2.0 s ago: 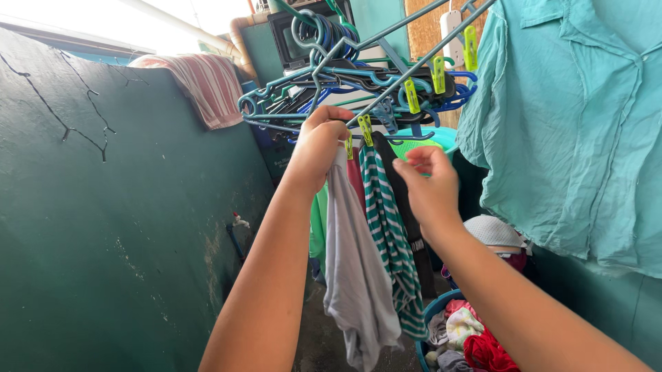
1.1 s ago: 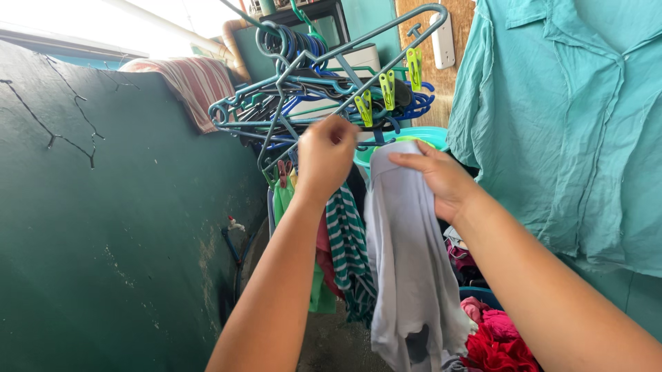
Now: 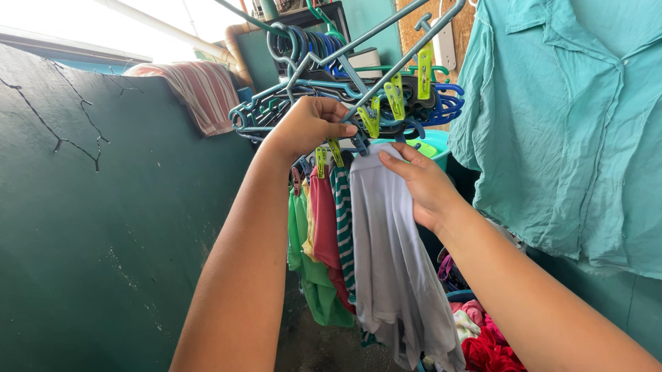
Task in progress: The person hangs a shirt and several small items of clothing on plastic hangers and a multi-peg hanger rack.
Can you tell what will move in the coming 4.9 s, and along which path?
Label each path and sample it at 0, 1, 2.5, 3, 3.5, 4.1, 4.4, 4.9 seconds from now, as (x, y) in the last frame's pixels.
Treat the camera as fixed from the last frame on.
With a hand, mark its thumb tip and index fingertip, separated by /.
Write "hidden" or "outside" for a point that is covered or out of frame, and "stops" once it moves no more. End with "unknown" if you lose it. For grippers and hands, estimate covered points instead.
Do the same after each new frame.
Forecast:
light grey underwear: (395, 253) (393, 232) (380, 223) stops
yellow underwear: (308, 222) (308, 222) (318, 219) (305, 227) (301, 227) (301, 224) (306, 243) (301, 232)
blue-grey hanger with pegs: (357, 88) (308, 129) stops
left hand: (353, 133)/(352, 122) (350, 232)/(340, 251) (329, 255)/(322, 255) (311, 265)/(309, 254) (311, 262)/(306, 257) (318, 269)/(317, 260) (289, 270)/(285, 262) (326, 292)/(313, 297)
right hand: (384, 156)/(378, 147) (416, 211)/(414, 193) (429, 253)/(432, 249) (398, 268)/(396, 273) (364, 273)/(358, 279) (327, 264)/(330, 258) (331, 262)/(340, 259) (374, 301)/(372, 295)

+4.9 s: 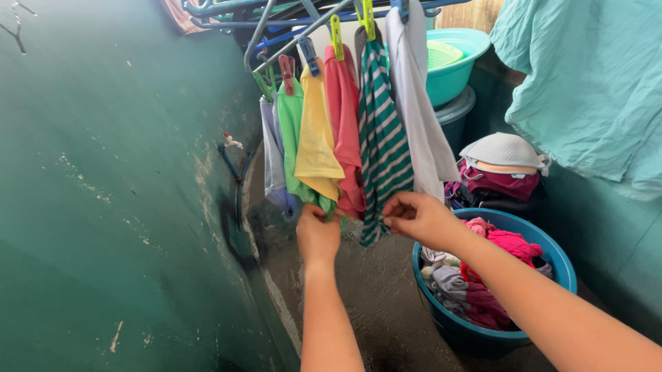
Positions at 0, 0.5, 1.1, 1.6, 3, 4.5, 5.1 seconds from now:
mauve-grey underwear: (462, 291) (462, 291) (462, 291) (462, 291) (462, 291) (498, 197) (495, 196)
yellow underwear: (316, 145) (316, 145) (325, 137) (335, 145) (324, 151) stops
maroon garment: (496, 314) (496, 314) (496, 314) (496, 314) (496, 314) (516, 239) (507, 218)
red garment: (471, 271) (471, 271) (471, 271) (471, 271) (471, 271) (485, 238) (481, 255)
left hand: (334, 213)/(319, 217) (328, 214)/(327, 204) (351, 203)/(347, 185) (325, 209)/(317, 209) (365, 193)/(366, 194) (415, 229)/(417, 235) (442, 297)/(447, 295)
right hand: (388, 223)/(387, 217) (348, 227)/(329, 215) (375, 222)/(357, 189) (372, 210)/(375, 188) (460, 241)/(461, 251) (510, 228)/(488, 211) (485, 320)/(468, 309)

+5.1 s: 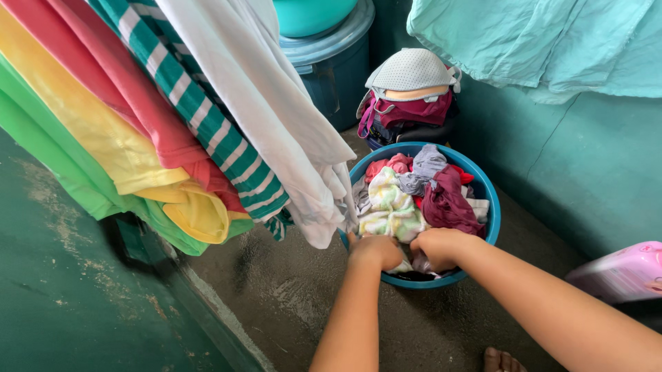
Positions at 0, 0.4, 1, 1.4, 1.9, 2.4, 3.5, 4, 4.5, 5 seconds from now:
pale pink and navy underwear: (422, 263) (424, 250) (414, 218) (413, 162) (423, 185) (371, 183) stops
beige underwear: (392, 265) (392, 265) (392, 265) (392, 265) hidden hidden (417, 234) (442, 150) (419, 191) (423, 185)
left hand: (389, 253)/(393, 248) (383, 248)/(383, 244) (422, 256)/(418, 216) (397, 190)/(396, 180) (373, 180)/(375, 167) (384, 238)/(400, 225) (378, 246)/(385, 232) (416, 202)/(413, 185) (395, 207)/(384, 202) (384, 242)/(390, 217)
right hand: (434, 266)/(417, 259) (430, 252)/(424, 249) (391, 196)/(385, 199) (452, 77)/(436, 77) (443, 150)/(453, 136) (424, 262)/(410, 264) (412, 198)/(418, 201) (486, 34)/(476, 41) (439, 164)/(456, 146) (412, 247)/(416, 251)

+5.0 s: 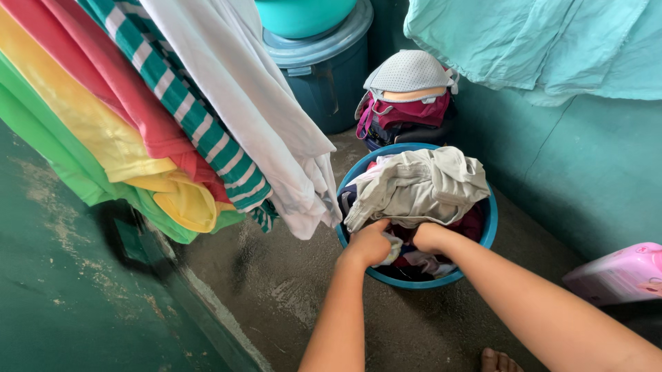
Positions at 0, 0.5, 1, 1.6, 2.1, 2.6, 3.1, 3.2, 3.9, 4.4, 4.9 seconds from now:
mauve-grey underwear: (440, 156) (440, 156) (440, 156) (440, 156) (440, 156) (440, 156) (440, 156) (440, 156) (440, 156) (440, 156) (355, 179)
peach pink underwear: hidden hidden hidden hidden (399, 209) (406, 181) (411, 188) (420, 203) (419, 244) (423, 247) (440, 251)
maroon garment: (468, 225) (435, 249) (430, 209) (457, 243) (457, 243) (457, 243) (457, 243) (457, 243) hidden hidden hidden
left hand: (381, 242)/(386, 218) (374, 242)/(384, 229) (401, 258)/(400, 238) (402, 243)/(401, 235) (403, 196)/(398, 185) (348, 166)/(374, 173) (347, 162)/(349, 150) (363, 198)/(359, 191) (380, 239)/(387, 210) (379, 245)/(388, 221) (362, 201)/(360, 188)
right hand: (409, 248)/(413, 251) (400, 240)/(402, 248) (417, 165)/(431, 163) (412, 223)/(400, 201) (398, 221)/(404, 229) (427, 88)/(422, 102) (449, 117)/(447, 122) (449, 156)/(458, 143) (434, 249)/(409, 216) (421, 235)/(411, 216) (421, 212)/(428, 168)

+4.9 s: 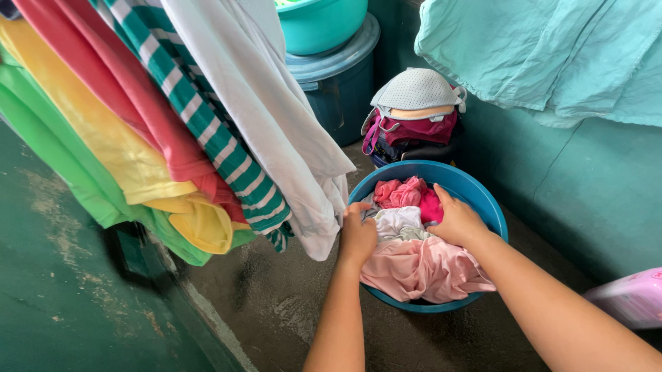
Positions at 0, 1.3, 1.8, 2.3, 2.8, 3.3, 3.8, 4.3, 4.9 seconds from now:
mauve-grey underwear: (368, 207) (407, 179) (421, 208) (403, 273) (404, 256) (407, 311) (404, 275) (424, 216) (446, 226)
left hand: (369, 219)/(367, 206) (406, 177)/(408, 145) (375, 192)/(357, 121) (333, 223)/(322, 146) (342, 254)/(334, 258) (330, 238)/(339, 157) (326, 236)/(311, 155) (336, 244)/(299, 223) (398, 240)/(435, 233)
right hand: (430, 231)/(437, 185) (415, 205)/(413, 172) (448, 251)/(409, 203) (394, 181)/(368, 177) (474, 118)/(457, 132) (413, 244)/(395, 237) (427, 263)/(394, 247) (500, 144)/(452, 138) (474, 146)/(434, 149)

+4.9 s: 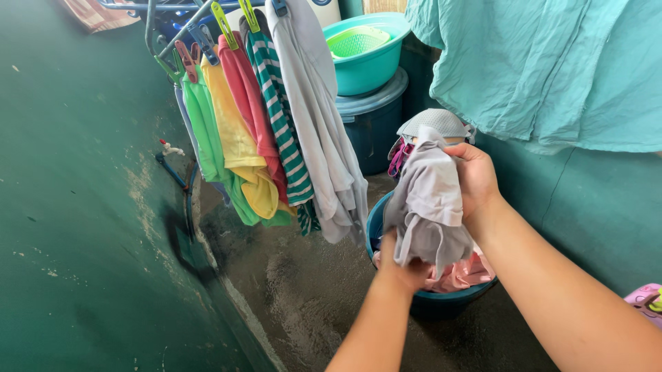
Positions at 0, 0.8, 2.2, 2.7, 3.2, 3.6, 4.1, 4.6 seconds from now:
mauve-grey underwear: (429, 202) (416, 176) (400, 188) (376, 167) (360, 147) (350, 135) (350, 141) (350, 142)
blue-grey hanger with pegs: (197, 16) (197, 16) (197, 16) (197, 16) outside outside outside outside
left hand: (399, 217)/(427, 214) (319, 208)/(332, 190) (391, 92)/(384, 101) (363, 45)/(359, 59) outside outside outside outside
right hand: (446, 147)/(421, 149) (498, 134)/(466, 119) (398, 102)/(388, 107) (385, 54)/(371, 65) (351, 11)/(334, 28) (339, 11)/(333, 5) (350, 5)/outside outside

